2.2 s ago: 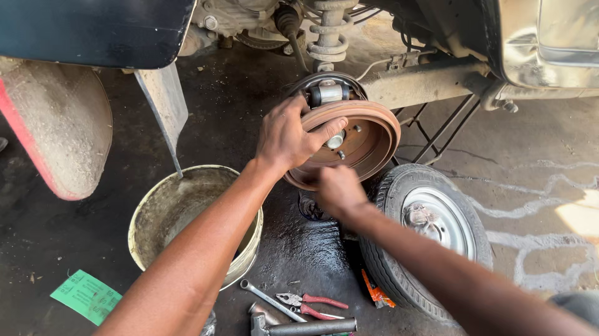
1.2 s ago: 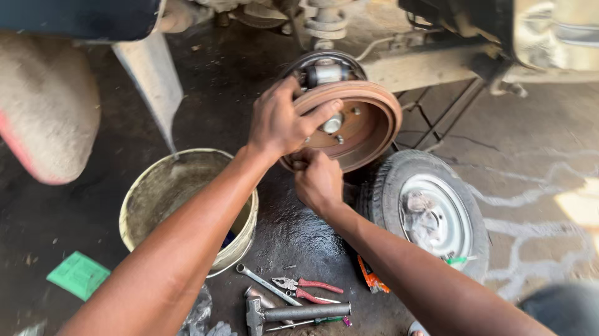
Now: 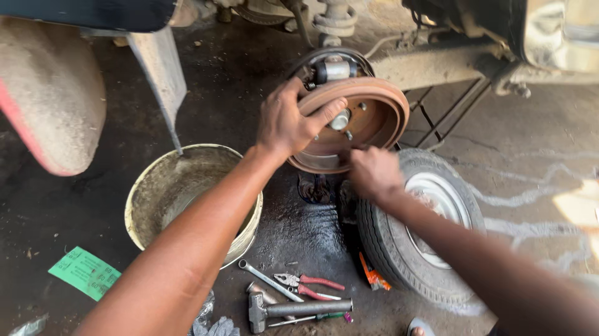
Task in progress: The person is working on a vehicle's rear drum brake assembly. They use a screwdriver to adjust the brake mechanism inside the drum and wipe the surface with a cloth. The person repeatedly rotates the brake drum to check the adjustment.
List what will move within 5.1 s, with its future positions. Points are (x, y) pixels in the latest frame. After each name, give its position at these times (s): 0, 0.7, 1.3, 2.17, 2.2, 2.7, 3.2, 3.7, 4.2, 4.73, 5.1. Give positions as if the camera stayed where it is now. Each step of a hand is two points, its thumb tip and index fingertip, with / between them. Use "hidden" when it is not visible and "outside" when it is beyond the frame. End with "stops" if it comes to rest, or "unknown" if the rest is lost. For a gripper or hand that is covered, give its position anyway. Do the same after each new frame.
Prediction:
small reddish piece of sandpaper: (352, 152) hidden hidden (335, 164) (335, 164) (310, 164) hidden hidden hidden hidden hidden
left hand: (339, 108)/(314, 100) (343, 110)/(313, 102) (342, 112)/(309, 108) stops
right hand: (347, 170)/(346, 166) (313, 172)/(319, 169) (336, 193)/(321, 171) (340, 204)/(326, 167) (355, 204)/(334, 165) (312, 193)/(314, 171) (356, 201)/(337, 154) (342, 211)/(331, 160) (308, 207)/(304, 148) (322, 207)/(321, 151) (337, 211)/(324, 160)

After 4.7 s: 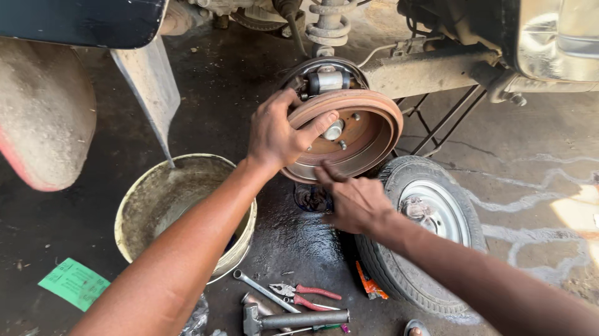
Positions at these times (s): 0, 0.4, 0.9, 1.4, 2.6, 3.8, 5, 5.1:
left hand: (333, 119)/(302, 116) (333, 120)/(302, 116) (332, 119)/(302, 115) (301, 148)/(295, 150) (265, 84)/(270, 109) (271, 89)/(274, 113) (273, 97)/(280, 121) (270, 96)/(277, 122)
right hand: (316, 217)/(315, 160) (332, 221)/(319, 168) (336, 210)/(333, 188) (320, 211)/(318, 159) (326, 206)/(313, 160) (332, 208)/(323, 162) (319, 209)/(313, 168) (343, 208)/(329, 164)

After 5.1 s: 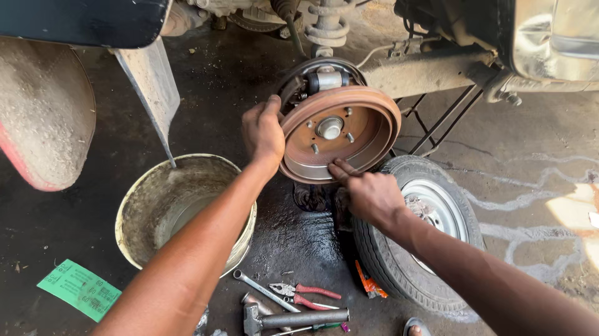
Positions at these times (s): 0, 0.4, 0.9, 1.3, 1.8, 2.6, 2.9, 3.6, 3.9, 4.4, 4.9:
small reddish piece of sandpaper: (335, 168) (336, 169) (301, 167) (318, 167) (341, 167) hidden hidden hidden hidden hidden hidden
left hand: (273, 97)/(280, 122) (277, 98)/(283, 119) (279, 102)/(285, 120) (279, 105)/(285, 120) (281, 103)/(286, 118) (284, 104)/(287, 121) (283, 105)/(288, 121) (283, 103)/(287, 117) (285, 101)/(289, 117) (281, 103)/(285, 119) (288, 106)/(292, 116)
right hand: (344, 207)/(330, 163) (331, 203)/(330, 183) (306, 204)/(305, 170) (298, 219)/(307, 159) (341, 199)/(334, 161) (290, 213)/(304, 165) (321, 217)/(329, 168) (290, 200)/(302, 166) (310, 218)/(322, 166) (314, 209)/(320, 166) (330, 211)/(335, 156)

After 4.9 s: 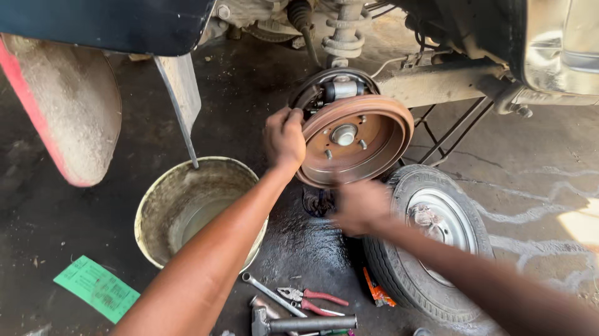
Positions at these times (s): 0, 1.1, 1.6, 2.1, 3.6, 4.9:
small reddish piece of sandpaper: hidden (334, 173) (316, 179) (357, 181) (334, 173) (325, 180)
right hand: (336, 213)/(339, 160) (339, 212)/(330, 174) (330, 198)/(320, 182) (363, 175)/(362, 172) (337, 183)/(326, 171) (331, 190)/(321, 175)

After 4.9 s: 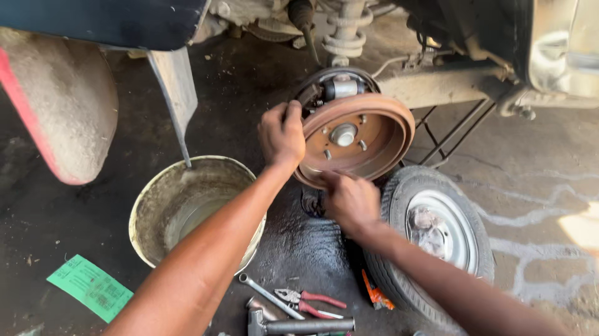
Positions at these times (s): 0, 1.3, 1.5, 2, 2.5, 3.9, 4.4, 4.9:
rusty brake drum: (353, 141) (346, 142) (344, 139) (344, 140) (345, 141) (346, 139) (350, 127) (354, 135)
small reddish piece of sandpaper: (327, 178) (309, 167) (346, 160) (366, 169) (341, 174) hidden hidden hidden
left hand: (295, 99)/(295, 115) (287, 102)/(286, 114) (282, 99)/(279, 110) (298, 94)/(290, 105) (315, 69)/(307, 91) (326, 70)/(320, 84) (305, 67)/(303, 81) (244, 118)/(246, 122)
right hand: (333, 189)/(322, 173) (316, 162)/(312, 158) (352, 153)/(344, 159) (369, 155)/(359, 161) (352, 177)/(339, 164) (330, 211)/(325, 162) (302, 205)/(305, 151) (331, 218)/(338, 164)

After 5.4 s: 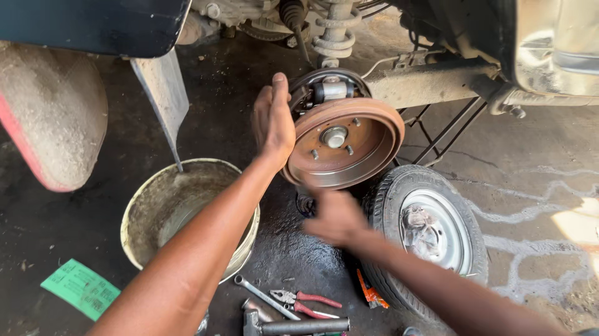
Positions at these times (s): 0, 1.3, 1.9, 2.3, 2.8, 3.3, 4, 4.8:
small reddish piece of sandpaper: hidden hidden hidden hidden (300, 166) hidden hidden (334, 175)
left hand: (279, 77)/(288, 105) (271, 77)/(282, 102) (270, 83)/(280, 111) (275, 84)/(283, 112) (279, 87)/(283, 116) (281, 89)/(282, 116) (282, 95)/(285, 115) (281, 103)/(285, 116)
right hand: (322, 223)/(312, 174) (281, 216)/(282, 169) (308, 207)/(318, 190) (314, 200)/(318, 183) (326, 197)/(322, 179) (339, 190)/(330, 173) (325, 207)/(330, 197) (350, 195)/(336, 179)

